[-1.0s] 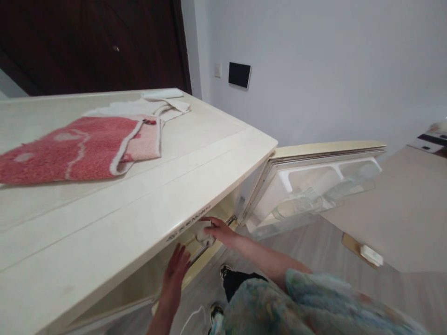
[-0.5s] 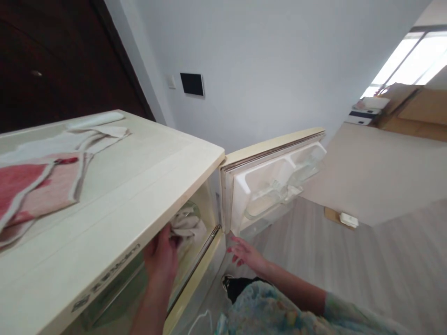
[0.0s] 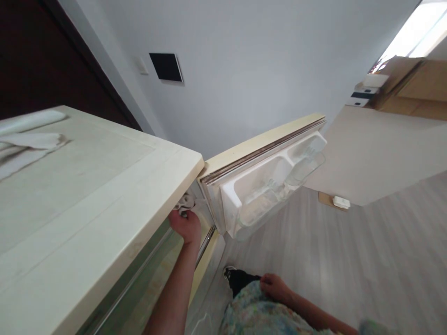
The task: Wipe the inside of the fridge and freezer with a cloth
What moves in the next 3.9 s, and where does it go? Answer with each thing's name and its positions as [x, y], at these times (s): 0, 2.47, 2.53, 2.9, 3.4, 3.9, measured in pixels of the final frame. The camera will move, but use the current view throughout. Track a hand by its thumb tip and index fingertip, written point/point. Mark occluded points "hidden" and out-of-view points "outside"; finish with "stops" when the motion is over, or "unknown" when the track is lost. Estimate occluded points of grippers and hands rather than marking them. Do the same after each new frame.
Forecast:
white cleaning cloth: [185, 203] outside outside outside [249, 261] [255, 240]
right hand: [262, 288]/[262, 291] outside outside [229, 329]/[224, 317] [276, 254]/[266, 248] [273, 240]/[264, 234]

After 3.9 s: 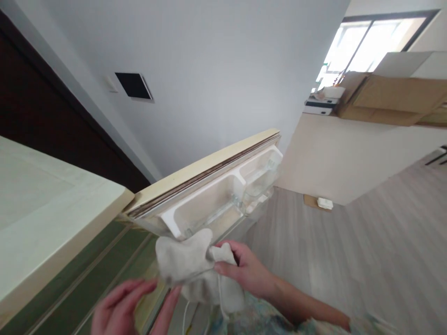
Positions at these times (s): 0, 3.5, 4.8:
white cleaning cloth: [198, 268] [258, 151] hidden
right hand: [213, 268]/[213, 259] [260, 145]/[254, 149] unknown

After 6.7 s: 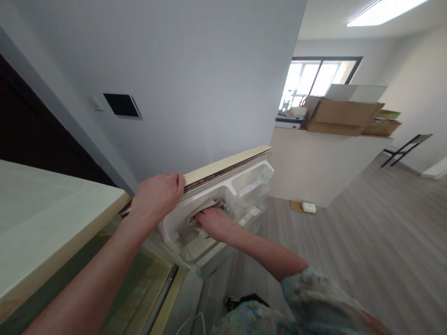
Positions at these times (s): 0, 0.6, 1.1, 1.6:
white cleaning cloth: [207, 214] [196, 234] [265, 203] [247, 191]
right hand: [198, 218]/[196, 216] [197, 249]/[197, 249] [272, 182]/[267, 184] [255, 176]/[248, 173]

